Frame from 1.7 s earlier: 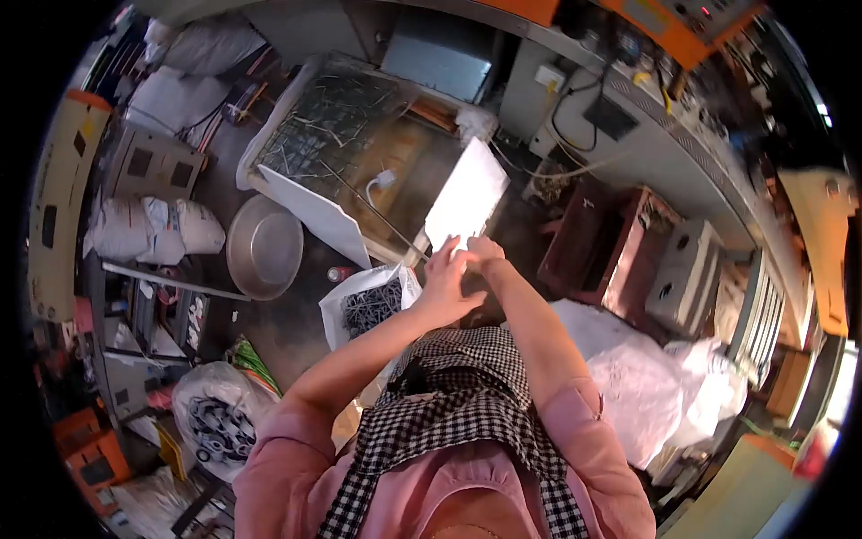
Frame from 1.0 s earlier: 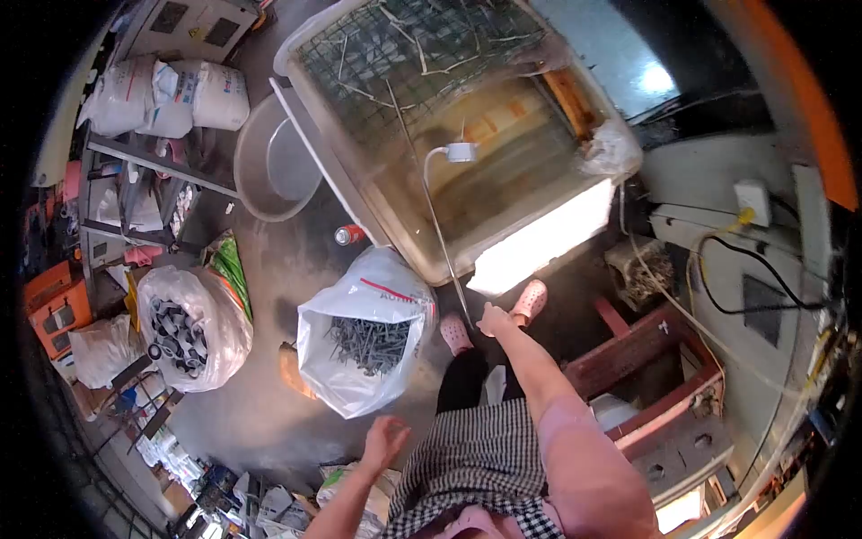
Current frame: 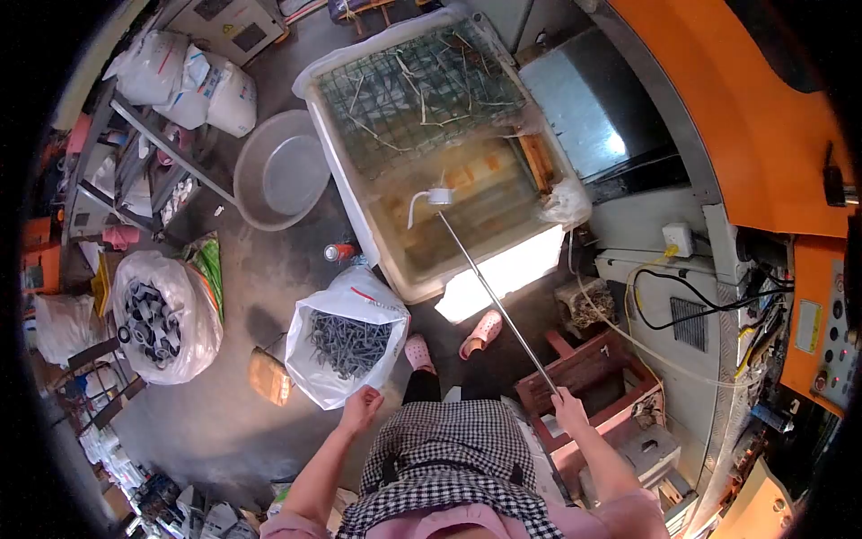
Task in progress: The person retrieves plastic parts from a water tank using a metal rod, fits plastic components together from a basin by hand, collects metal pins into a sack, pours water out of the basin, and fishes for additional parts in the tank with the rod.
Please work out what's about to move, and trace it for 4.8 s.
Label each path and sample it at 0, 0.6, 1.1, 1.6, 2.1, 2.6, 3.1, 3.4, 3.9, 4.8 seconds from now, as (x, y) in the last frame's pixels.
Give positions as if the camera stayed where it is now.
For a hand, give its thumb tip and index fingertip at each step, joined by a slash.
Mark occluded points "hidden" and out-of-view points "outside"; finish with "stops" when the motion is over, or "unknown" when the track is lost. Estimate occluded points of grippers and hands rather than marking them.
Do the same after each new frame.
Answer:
long metal rod: (497, 303) (504, 302) (485, 265) (465, 220) (462, 197) (465, 198) (504, 238) (506, 246) (488, 299) (395, 404)
left hand: (382, 399)/(376, 398) (373, 416)/(367, 414) (383, 411)/(376, 409) (390, 410)/(384, 408) (403, 409)/(396, 408) (403, 400)/(398, 399) (402, 406)/(397, 406) (397, 413)/(391, 412) (362, 419)/(356, 418) (400, 429)/(398, 409)
right hand: (554, 397)/(557, 393) (557, 384)/(559, 381) (526, 337)/(530, 336) (495, 277)/(499, 278) (477, 235)/(480, 238) (481, 241)/(483, 243) (518, 294)/(517, 294) (520, 309)/(521, 310) (497, 348)/(497, 356) (386, 404)/(380, 404)

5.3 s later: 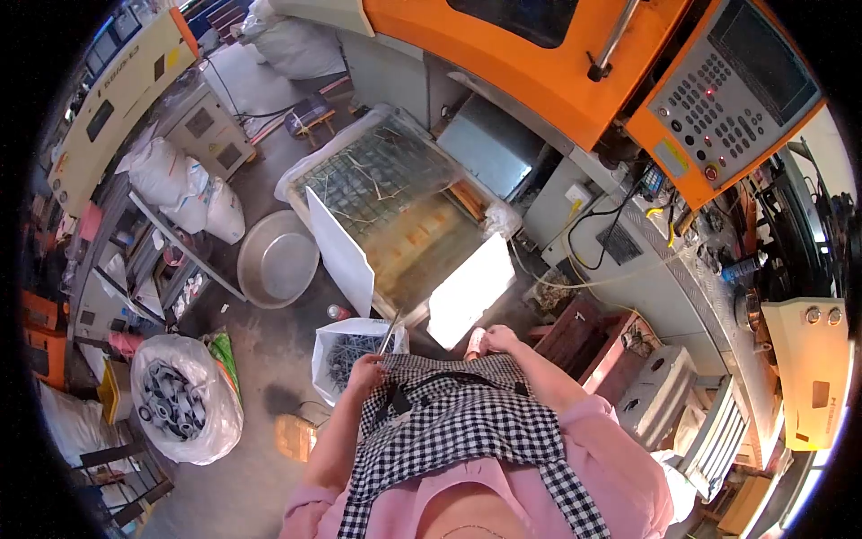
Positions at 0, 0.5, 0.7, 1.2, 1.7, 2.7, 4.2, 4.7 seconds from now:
long metal rod: (387, 337) (414, 307) (443, 269) (467, 241) (470, 236) (455, 240) (425, 319) (446, 312)
left hand: (380, 369)/(385, 358) (394, 340)/(394, 341) (414, 315)/(414, 313) (451, 273)/(448, 275) (460, 264)/(457, 266) (435, 277)/(430, 276) (435, 343)/(437, 338) (414, 338)/(417, 331)
right hand: (484, 340)/(488, 339) (532, 360)/(532, 362) (539, 354)/(539, 358) (549, 356)/(548, 359) (555, 350)/(554, 353) (552, 342)/(550, 345) (421, 328)/(418, 334) (449, 325)/(446, 330)

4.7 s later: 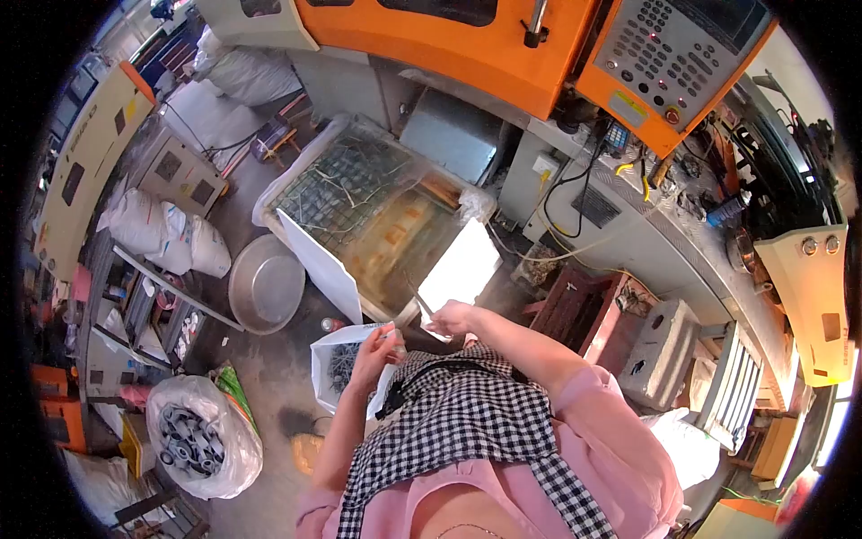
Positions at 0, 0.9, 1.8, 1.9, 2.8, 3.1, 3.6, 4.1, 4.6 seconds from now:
long metal rod: (424, 305) (468, 236) (467, 210) (465, 211) (444, 215) (438, 213) (413, 232) (405, 243) (405, 220)
left hand: (392, 336)/(396, 329) (379, 381)/(377, 381) (417, 349)/(415, 354) (417, 344)/(413, 349) (419, 356)/(416, 360) (422, 342)/(419, 346) (426, 271)/(428, 277) (406, 288)/(402, 291) (418, 249)/(415, 253)
right hand: (430, 317)/(428, 323) (489, 271)/(491, 268) (506, 250)/(507, 244) (499, 247)/(501, 241) (465, 257)/(469, 249) (455, 250)/(458, 252) (426, 269)/(422, 275) (446, 309)/(448, 314) (457, 308)/(460, 309)

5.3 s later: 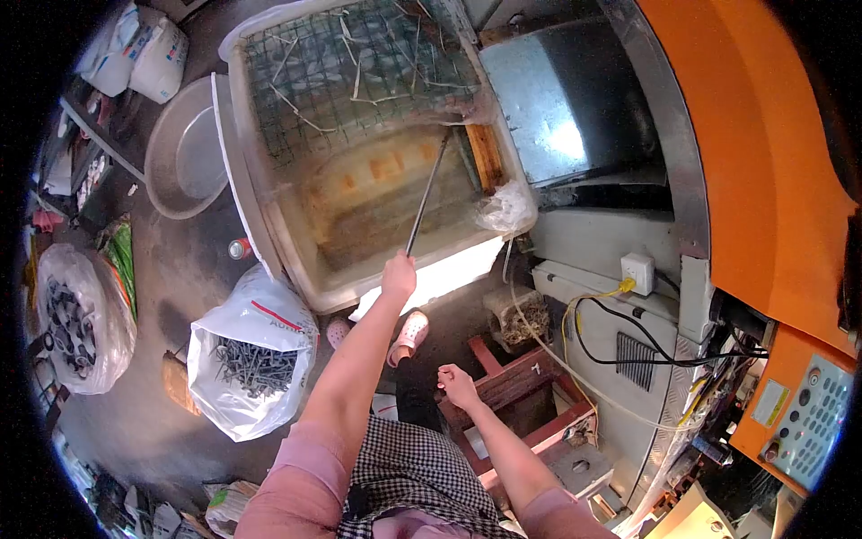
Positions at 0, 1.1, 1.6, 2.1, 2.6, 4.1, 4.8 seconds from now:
long metal rod: (426, 198) (436, 205) (439, 209) (426, 214) (427, 215) (387, 267) (405, 303)
left hand: (411, 258)/(404, 259) (426, 265)/(419, 267) (430, 272)/(423, 272) (410, 277)/(400, 274) (411, 280)/(402, 281) (356, 378)/(351, 372) (410, 410)/(409, 408)
right hand: (439, 373)/(441, 370) (452, 366)/(453, 365) (457, 368)/(457, 366) (462, 368)/(461, 365) (461, 366)/(461, 364) (447, 368)/(448, 366) (390, 375)/(387, 376)

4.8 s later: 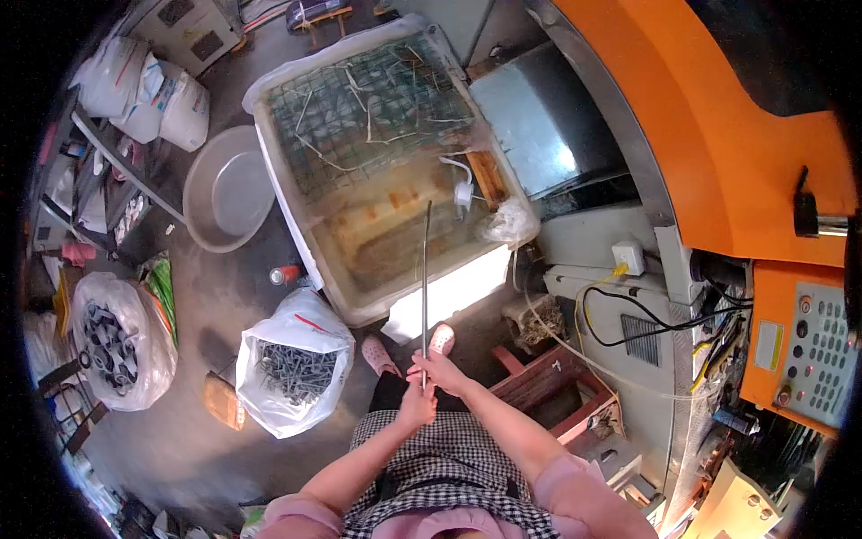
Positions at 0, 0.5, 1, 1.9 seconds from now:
long metal rod: (424, 296) (472, 303) (517, 297) (429, 290)
white plastic part with curved spout: (463, 190) (463, 190) (474, 193) (433, 199)
left hand: (433, 383)/(433, 383) (413, 386)/(410, 386) (411, 391)/(405, 391) (437, 390)/(433, 391)
right hand: (415, 357)/(414, 360) (508, 388)/(513, 374) (541, 372)/(545, 360) (453, 377)/(452, 370)

